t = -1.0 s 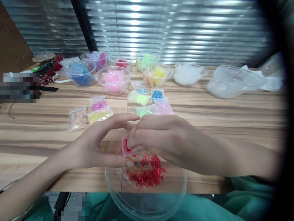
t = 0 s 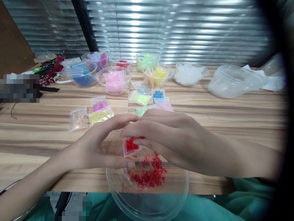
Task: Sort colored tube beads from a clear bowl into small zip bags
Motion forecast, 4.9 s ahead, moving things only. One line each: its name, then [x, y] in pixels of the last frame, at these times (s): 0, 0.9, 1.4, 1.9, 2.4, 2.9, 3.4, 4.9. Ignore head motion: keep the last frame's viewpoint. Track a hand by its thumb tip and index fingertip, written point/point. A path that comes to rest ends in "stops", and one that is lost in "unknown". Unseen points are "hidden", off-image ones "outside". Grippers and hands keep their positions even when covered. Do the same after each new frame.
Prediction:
small zip bag of red beads: [131, 146] [131, 149] [126, 134] [124, 130] [120, 131] [118, 138] [119, 139] [130, 136]
clear bowl of red tube beads: [147, 175] [147, 175] [144, 173] [141, 172] [139, 172] [139, 171] [139, 173] [155, 167]
left hand: [127, 162]/[137, 119] [129, 161]/[138, 118] [127, 146]/[137, 117] [128, 142]/[135, 114] [126, 138]/[132, 112] [126, 131]/[131, 110] [128, 133]/[134, 110] [133, 145]/[140, 118]
right hand: [144, 137]/[125, 144] [140, 141]/[119, 147] unknown

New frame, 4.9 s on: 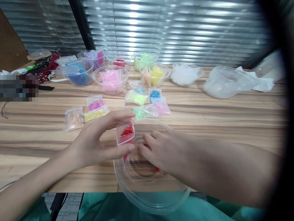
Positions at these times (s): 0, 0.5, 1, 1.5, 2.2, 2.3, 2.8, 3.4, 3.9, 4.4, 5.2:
small zip bag of red beads: [126, 135] [125, 136] [122, 135] [113, 130] [120, 140] [121, 141] [120, 148] [122, 142] [122, 139] [124, 142] [125, 143]
clear bowl of red tube beads: [152, 166] [148, 161] [144, 156] [139, 150] [140, 160] [141, 162] [142, 179] [134, 182] [134, 178] [137, 181] [138, 182]
left hand: [129, 145]/[136, 117] [128, 143]/[132, 114] [126, 151]/[129, 113] [125, 154]/[125, 108] [124, 165]/[130, 111] [125, 164]/[130, 111] [129, 175]/[137, 112] [119, 167]/[133, 114] [126, 162]/[134, 112] [130, 167]/[137, 116] [129, 168]/[137, 116]

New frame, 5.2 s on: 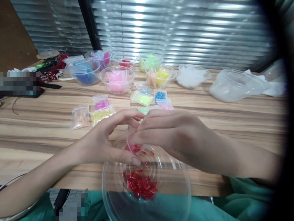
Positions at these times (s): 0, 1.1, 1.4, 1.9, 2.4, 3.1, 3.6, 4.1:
small zip bag of red beads: [132, 143] [133, 145] [133, 145] [133, 146] [133, 146] [131, 138] [134, 134] [130, 129]
clear bowl of red tube beads: [147, 182] [147, 182] [147, 182] [147, 182] [147, 182] [147, 176] [146, 171] [146, 169]
left hand: [135, 168]/[144, 117] [134, 169]/[145, 117] [136, 165]/[144, 117] [135, 170]/[145, 121] [134, 167]/[144, 119] [135, 150]/[144, 113] [136, 148]/[144, 114] [135, 141]/[137, 108]
right hand: [135, 152]/[126, 152] [140, 150]/[135, 156] [142, 151]/[132, 155] [139, 147]/[137, 155] [139, 146]/[130, 151] [157, 148]/[138, 161] unknown

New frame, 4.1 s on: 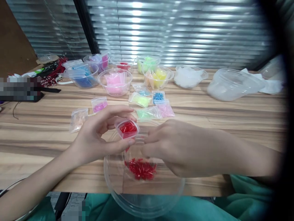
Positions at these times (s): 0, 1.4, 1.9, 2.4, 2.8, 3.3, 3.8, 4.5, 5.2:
small zip bag of red beads: [128, 130] [124, 124] [123, 123] [128, 129] [128, 135] [131, 136] [131, 140] [133, 136] [133, 136]
clear bowl of red tube beads: [144, 169] [144, 139] [144, 142] [140, 145] [142, 154] stops
left hand: [134, 143]/[134, 110] [125, 137]/[118, 107] [127, 134]/[123, 104] [133, 138]/[135, 113] [133, 145]/[135, 113] [135, 149]/[139, 114] [136, 150]/[140, 116] [135, 150]/[141, 116] [135, 148]/[143, 119]
right hand: [149, 149]/[148, 159] [148, 150]/[141, 150] [150, 149]/[143, 161] [152, 137]/[143, 150] [154, 123]/[141, 134] [144, 127]/[129, 137] [140, 132]/[131, 142] [143, 129]/[123, 135] [141, 126]/[120, 136]

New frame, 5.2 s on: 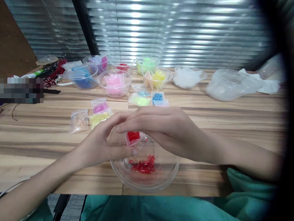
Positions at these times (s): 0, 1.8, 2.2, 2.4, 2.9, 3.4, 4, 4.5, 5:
small zip bag of red beads: [133, 138] [131, 138] [130, 137] [130, 137] [134, 144] [134, 147] stops
clear bowl of red tube beads: [145, 157] [150, 161] stops
left hand: [134, 149]/[142, 120] [135, 145]/[137, 118] [133, 146]/[138, 117] [131, 151]/[138, 117] [135, 160]/[144, 122] [138, 159]/[146, 124] [137, 159]/[144, 121] [132, 159]/[142, 130] [133, 163]/[145, 131]
right hand: [141, 127]/[119, 137] [148, 173]/[150, 182] unknown

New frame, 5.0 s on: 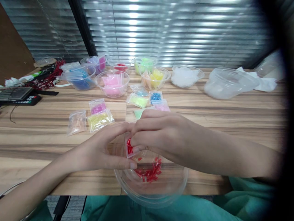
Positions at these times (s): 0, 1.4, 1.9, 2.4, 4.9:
small zip bag of red beads: [131, 147] [129, 130] [129, 130] [127, 130] [118, 130]
left hand: [131, 162]/[143, 131] [133, 142]/[136, 121] [134, 141]/[136, 120] [132, 140]/[134, 120] [125, 132]/[127, 115]

